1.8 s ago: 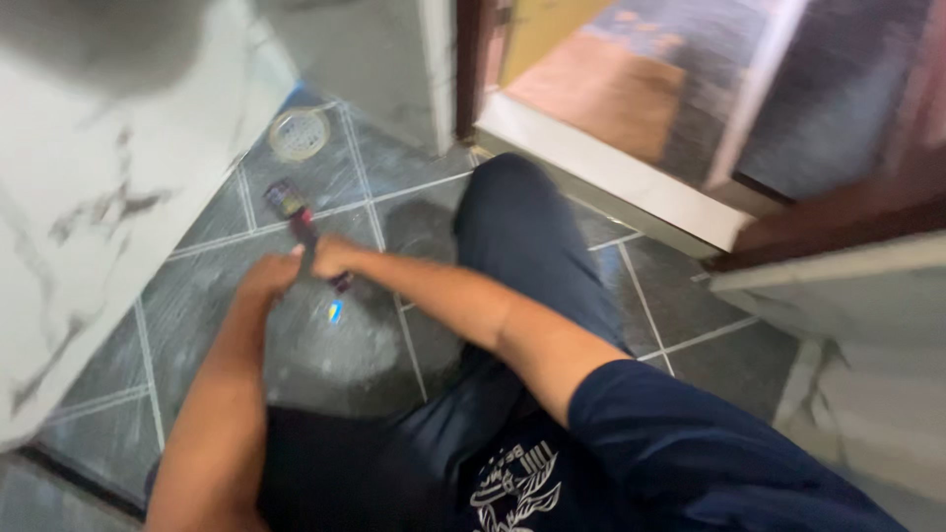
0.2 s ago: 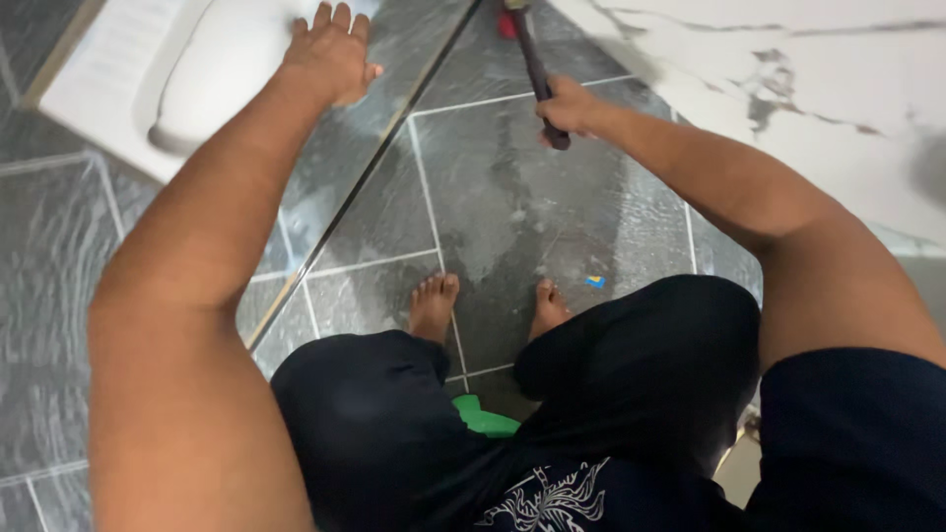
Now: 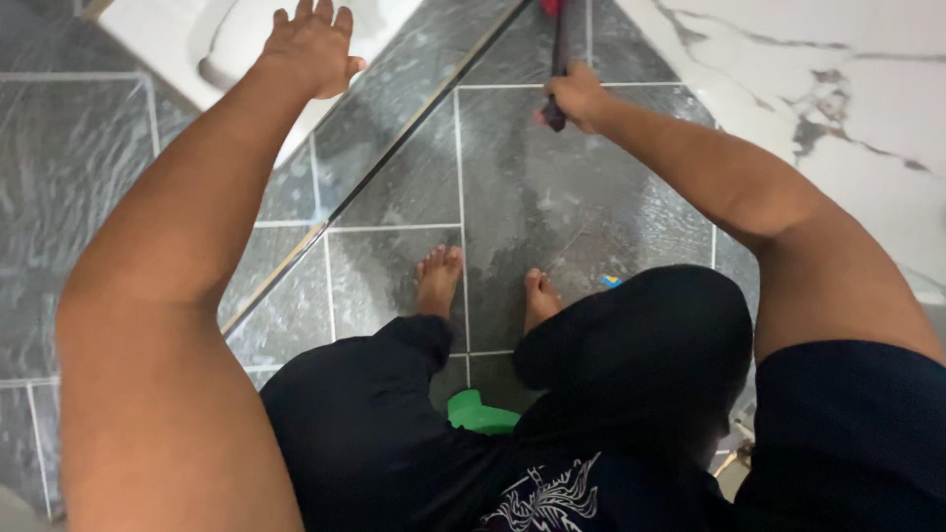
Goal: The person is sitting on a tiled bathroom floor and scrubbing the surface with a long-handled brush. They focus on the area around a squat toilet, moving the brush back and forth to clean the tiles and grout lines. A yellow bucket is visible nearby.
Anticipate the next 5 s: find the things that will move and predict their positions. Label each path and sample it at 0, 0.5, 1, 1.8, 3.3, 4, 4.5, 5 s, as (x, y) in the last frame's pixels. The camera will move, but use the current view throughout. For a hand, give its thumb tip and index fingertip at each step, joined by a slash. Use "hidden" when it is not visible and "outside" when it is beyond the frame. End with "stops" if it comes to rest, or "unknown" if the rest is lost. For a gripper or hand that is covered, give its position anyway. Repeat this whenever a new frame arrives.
dark long-handled scrub brush with red bristles: (562, 41) (468, 54) (375, 141) (157, 248) (148, 233) (151, 223) (149, 215) (126, 260)
left hand: (362, 64)/(344, 13) (176, 186)/(133, 143) (138, 252)/(97, 231) (136, 309)/(90, 284) (190, 295)/(141, 275) (195, 296)/(146, 278) (191, 297)/(143, 278) (182, 298)/(130, 279)
right hand: (548, 89)/(554, 77) (477, 104)/(480, 93) (400, 168)/(412, 166) (222, 245)/(237, 238) (215, 265)/(226, 253) (217, 256)/(226, 244) (224, 257)/(229, 243) (225, 270)/(224, 256)

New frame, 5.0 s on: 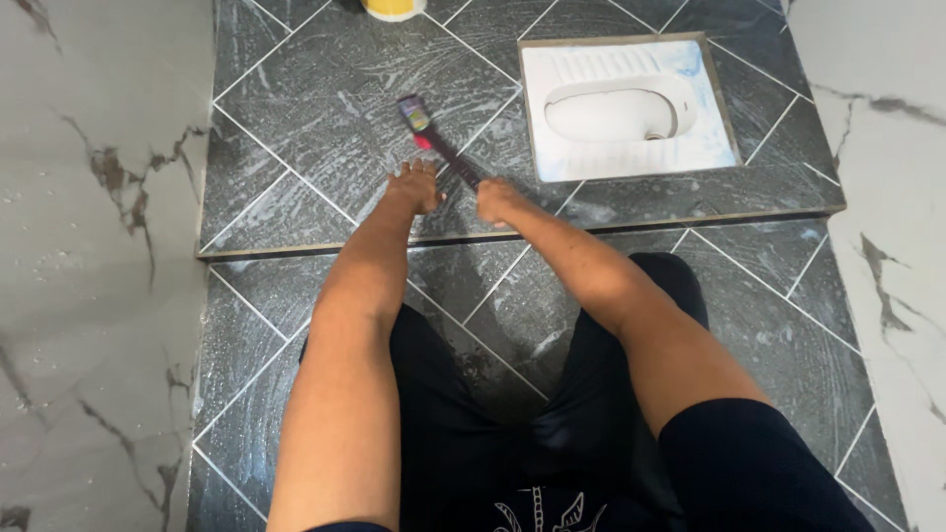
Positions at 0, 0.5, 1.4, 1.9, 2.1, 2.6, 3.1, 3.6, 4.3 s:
dark long-handled scrub brush with red bristles: (443, 149) (468, 141) (496, 129) (420, 174) (469, 126) (473, 132) (416, 187) (487, 135) (518, 123)
left hand: (444, 198)/(429, 161) (441, 197)/(427, 161) (433, 195)/(417, 162) (423, 192)/(405, 154) (412, 193)/(394, 157) (412, 196)/(394, 161) (417, 196)/(400, 159) (420, 195)/(401, 161) (427, 199)/(412, 171)
right hand: (482, 207)/(487, 199) (493, 208)/(496, 199) (509, 187)/(514, 178) (463, 204)/(466, 192) (506, 175)/(509, 169) (500, 187)/(502, 181) (458, 215)/(461, 199) (527, 169)/(534, 163) (537, 168)/(543, 169)

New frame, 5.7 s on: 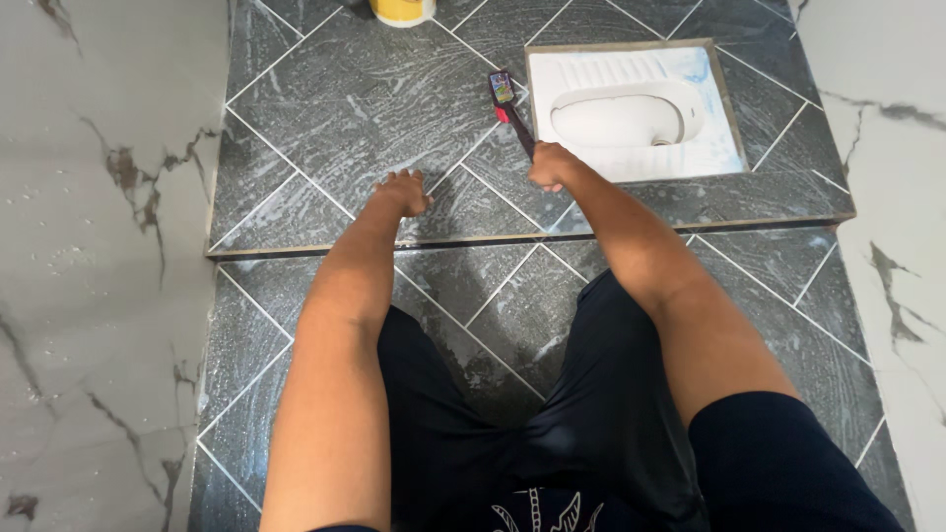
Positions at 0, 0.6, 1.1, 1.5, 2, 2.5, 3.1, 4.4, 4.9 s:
right hand: (537, 170)/(541, 169) (530, 176)/(538, 177) (531, 178)/(540, 178) (529, 179)/(538, 179) (529, 180)/(539, 183) (529, 179)/(538, 183) (525, 179)/(529, 181) (531, 166)/(533, 168) (519, 176)/(528, 178)

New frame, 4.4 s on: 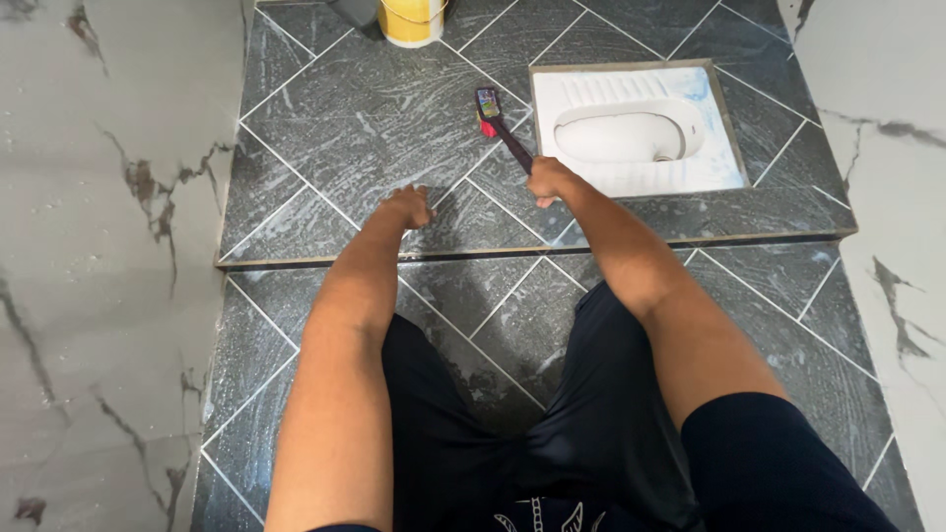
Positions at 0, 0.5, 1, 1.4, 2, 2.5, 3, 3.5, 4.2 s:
dark long-handled scrub brush with red bristles: (506, 136) (503, 139) (503, 140) (504, 140) (504, 139) (460, 156) (513, 135) (431, 199) (509, 133)
right hand: (533, 179)/(534, 180) (521, 188)/(529, 191) (524, 187)/(531, 189) (522, 188)/(530, 188) (522, 187)/(530, 189) (504, 199)/(508, 195) (539, 176)/(543, 186) (480, 211)/(474, 193) (520, 173)/(534, 185)

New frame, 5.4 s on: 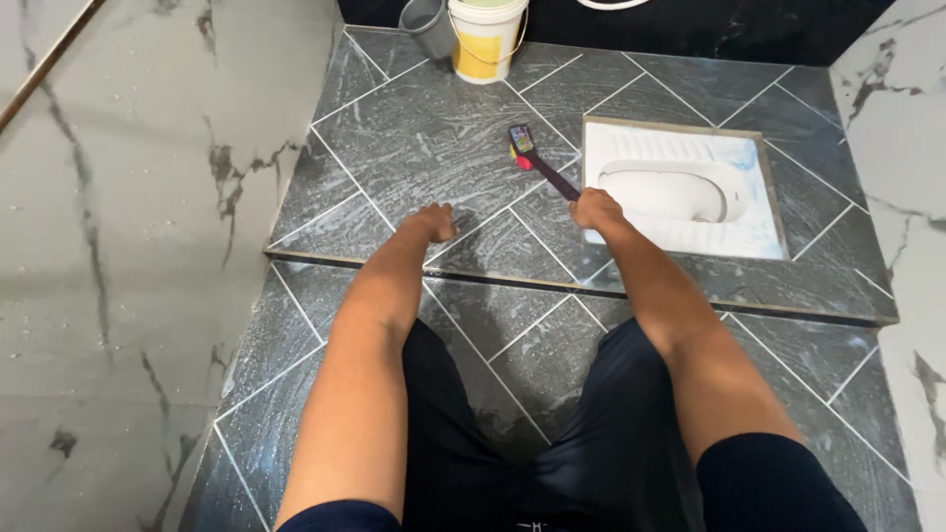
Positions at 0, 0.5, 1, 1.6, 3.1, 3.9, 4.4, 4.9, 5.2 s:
dark long-handled scrub brush with red bristles: (545, 170) (539, 174) (538, 173) (517, 177) (507, 184) (532, 187) (401, 155) (517, 173) (509, 167)
left hand: (457, 232)/(447, 208) (460, 235)/(450, 211) (462, 238)/(452, 216) (499, 203)/(490, 217) (470, 213)/(471, 194) (501, 210)/(500, 194) (425, 196)/(403, 188) (481, 199)/(477, 183) (476, 193)/(470, 183)
right hand: (568, 204)/(584, 203) (564, 218)/(580, 212) (578, 225)/(581, 227) (507, 228)/(516, 233) (572, 221)/(587, 186) (567, 218)/(580, 176) (575, 217)/(586, 181) stops

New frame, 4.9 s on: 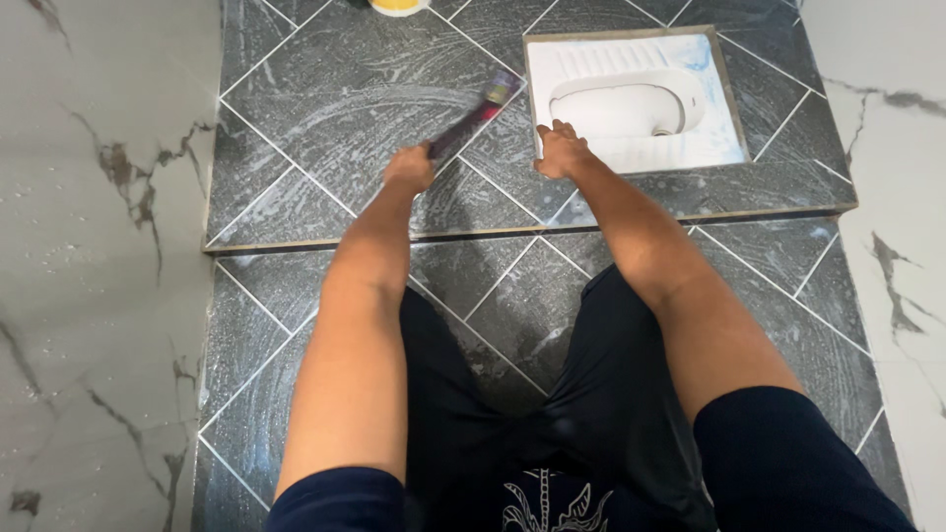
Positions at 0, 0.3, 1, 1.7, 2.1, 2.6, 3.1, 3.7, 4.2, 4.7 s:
dark long-handled scrub brush with red bristles: (467, 126) (458, 121) (429, 111) (326, 123) (413, 108) (399, 107) (371, 107) (446, 102) stops
left hand: (434, 161)/(427, 144) (428, 154)/(419, 144) (412, 161)/(404, 153) (369, 157)/(367, 161) (415, 156)/(407, 155) (396, 152)/(386, 152) (404, 153)/(395, 155) (430, 152)/(418, 151) (421, 157)/(410, 155) (422, 156)/(410, 157)

